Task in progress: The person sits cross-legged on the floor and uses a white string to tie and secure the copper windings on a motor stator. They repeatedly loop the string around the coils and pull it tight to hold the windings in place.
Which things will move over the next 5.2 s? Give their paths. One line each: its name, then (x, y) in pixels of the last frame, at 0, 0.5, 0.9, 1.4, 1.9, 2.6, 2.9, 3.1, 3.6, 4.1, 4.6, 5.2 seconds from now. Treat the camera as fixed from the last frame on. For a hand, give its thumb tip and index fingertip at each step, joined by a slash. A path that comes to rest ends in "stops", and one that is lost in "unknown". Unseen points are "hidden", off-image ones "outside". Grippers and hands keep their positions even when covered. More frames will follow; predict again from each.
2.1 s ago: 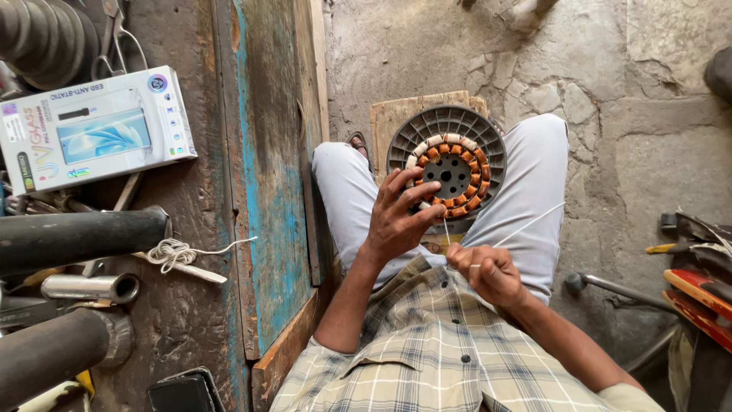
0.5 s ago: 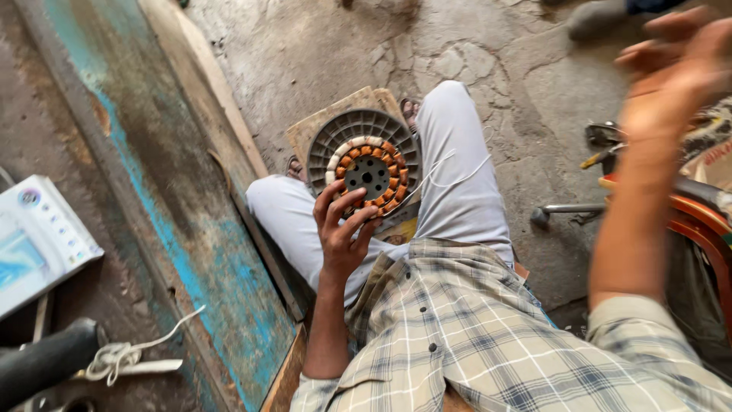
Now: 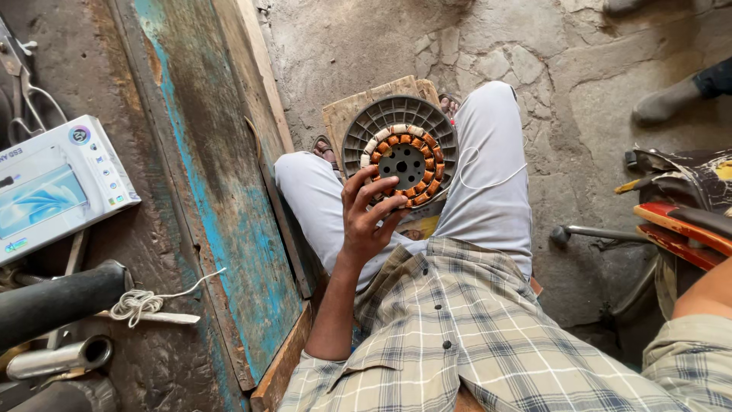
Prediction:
long white string: (469, 187) (469, 187) (469, 187) (469, 187) (469, 187) (469, 187) (469, 187) (469, 187) (444, 246) (425, 221) (414, 251) (503, 216)
folded green banknotes: hidden hidden (425, 256) (366, 411) hidden hidden hidden hidden hidden hidden hidden hidden
left hand: (408, 211)/(404, 201) (408, 212)/(403, 202) (406, 208)/(401, 196) (409, 204)/(404, 190) (408, 201)/(404, 187) (408, 201)/(405, 188) (410, 204)/(407, 191) (409, 210)/(404, 197) (408, 208)/(405, 192) (408, 204)/(403, 195) (407, 204)/(395, 194) (439, 240)/(434, 227)

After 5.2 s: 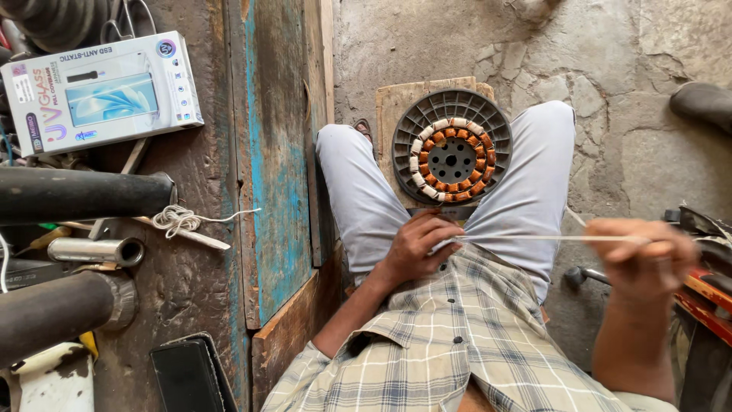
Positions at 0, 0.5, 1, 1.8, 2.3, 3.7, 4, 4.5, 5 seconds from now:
long white string: (538, 238) (491, 225) (457, 226) (438, 183) (442, 199) (440, 211) (399, 190) (400, 191) (388, 188)
left hand: (464, 247)/(462, 234) (424, 238)/(427, 234) (420, 233)/(426, 239) (304, 172)/(302, 166) (354, 188)/(369, 197) (474, 275)/(467, 261) (453, 243)/(445, 222) (422, 219)/(425, 219) (441, 226)/(423, 217)
right hand: (662, 254)/(618, 257) (553, 210)/(564, 206) (474, 234)/(481, 225) (554, 193)/(566, 191) (503, 212)/(512, 204) (552, 167)/(550, 160) (459, 234)/(456, 223) (469, 230)/(478, 221) (488, 210)/(498, 210)

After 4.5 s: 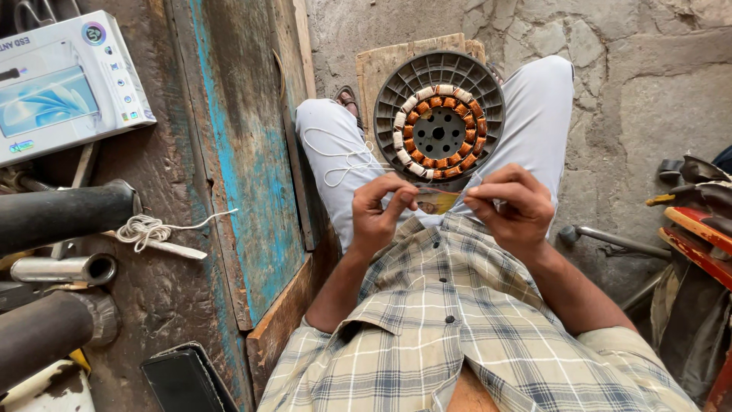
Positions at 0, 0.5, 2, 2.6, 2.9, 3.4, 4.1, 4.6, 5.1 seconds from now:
long white string: (383, 172) (372, 169) (375, 165) (420, 207) (417, 200) (426, 178) (440, 175) (476, 172) (432, 194)
left hand: (413, 191)/(416, 190) (433, 196)/(415, 187) (439, 192)/(439, 182) (455, 240)/(455, 227) (426, 237)/(443, 232) (428, 200)/(440, 201) (410, 200)/(422, 204) (405, 210)/(425, 203) (389, 165)/(392, 147)
right hand: (462, 199)/(472, 189) (482, 176)/(492, 176) (458, 159)/(462, 148) (421, 282)/(405, 251) (488, 251)/(478, 221) (573, 149)/(590, 117) (489, 176)/(511, 152) (589, 121)/(602, 105) (439, 198)/(436, 192)

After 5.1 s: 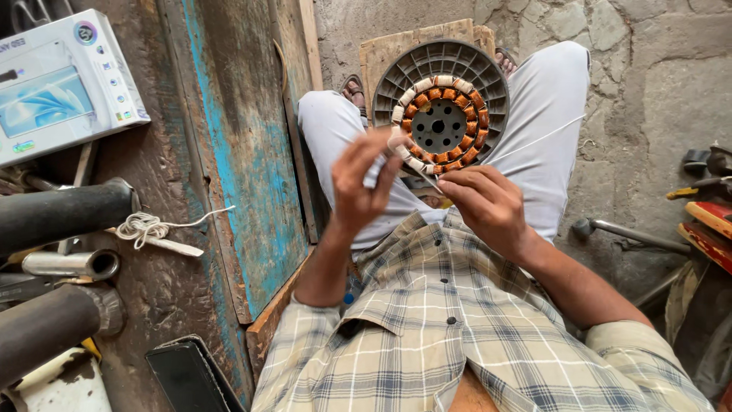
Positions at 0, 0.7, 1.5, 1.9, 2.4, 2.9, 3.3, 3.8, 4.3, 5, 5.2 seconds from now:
long white string: (440, 187) (457, 162) (482, 170) (474, 142) (484, 122) (477, 117) (499, 131) (499, 131) (499, 131) (507, 166) (542, 180)
motor stator with copper windings: (438, 126) (444, 131) (450, 128) (449, 128) (449, 125) (451, 120) (453, 108) (461, 106) (463, 110) stops
left hand: (395, 157)/(399, 138) (435, 184)/(431, 154) (445, 180)/(438, 154) (445, 178)/(438, 153) (452, 178)/(453, 169) (459, 174)/(453, 157) (474, 154)/(461, 139) (489, 154)/(475, 137) (489, 161)/(472, 135) (490, 166)/(479, 151) (490, 165)/(479, 149)
right hand: (447, 191)/(444, 185) (447, 195)/(452, 196) (461, 193)/(468, 196) (457, 160)/(463, 161) (456, 149)/(468, 146) (456, 116)/(473, 111) (285, 347)/(215, 331) (259, 400)/(223, 363) (385, 246)/(370, 190) (499, 176)/(501, 171) (582, 193)/(552, 194)

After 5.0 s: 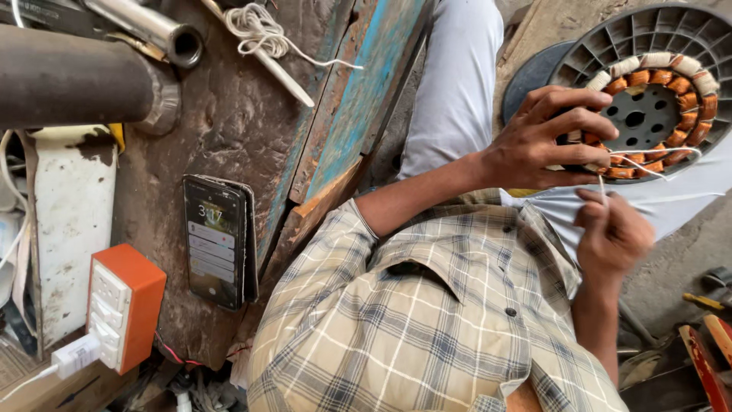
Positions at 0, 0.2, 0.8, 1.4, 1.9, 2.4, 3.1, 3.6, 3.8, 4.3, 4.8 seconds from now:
long white string: (604, 192) (645, 228) (599, 242) (543, 216) (569, 211) (563, 209) (545, 210) (535, 204) (540, 219) (637, 238) (588, 206)
motor stator with copper windings: (636, 118) (638, 117) (644, 117) (640, 117) (637, 115) (636, 114) (643, 117) (655, 107) stops
left hand: (601, 184)/(605, 162) (601, 183)/(608, 161) (564, 180)/(568, 159) (550, 178)/(552, 155) (544, 169)/(554, 150) (540, 163)/(556, 151) (546, 162)/(555, 154) (554, 155)/(566, 140) (554, 153)/(564, 137) (528, 202)/(537, 194) (533, 217)/(558, 174)
right hand: (592, 197)/(589, 193) (682, 265)/(640, 246) (697, 270)/(660, 276) (522, 208)/(532, 201) (589, 215)/(543, 227) (584, 213)/(541, 225) (566, 218)/(526, 229) (526, 219)/(537, 210) (520, 242)/(529, 241) (633, 244)/(638, 238) (549, 205)/(563, 199)

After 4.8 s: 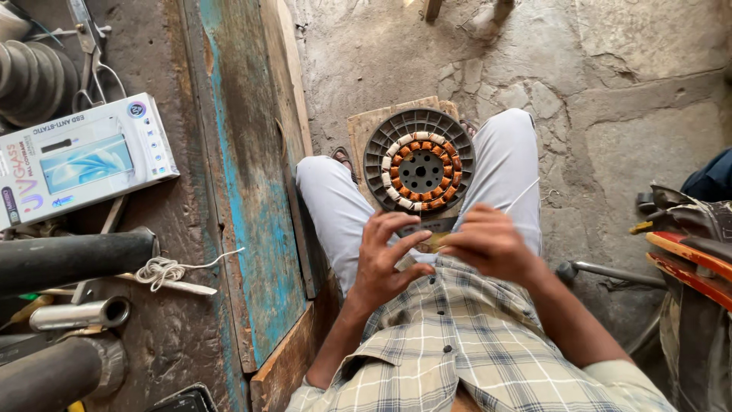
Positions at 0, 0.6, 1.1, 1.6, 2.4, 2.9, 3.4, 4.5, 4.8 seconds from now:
long white string: (469, 235) (428, 214) (410, 208) (412, 236) (408, 233) (391, 236) (395, 234) (366, 211) (365, 211)
left hand: (434, 269)/(423, 233) (311, 220)/(303, 212) (305, 220)/(312, 217) (395, 245)/(398, 247) (379, 240)/(394, 240) (431, 289)/(421, 280) (413, 251)/(407, 225) (427, 247)/(423, 233) (424, 238)/(420, 227)
right hand: (448, 251)/(451, 242) (506, 206)/(509, 202) (498, 202)/(505, 194) (455, 237)/(460, 227) (459, 238)/(459, 226) (489, 198)/(486, 187) (477, 222)/(478, 208) (435, 242)/(435, 231) (438, 240)/(449, 230)

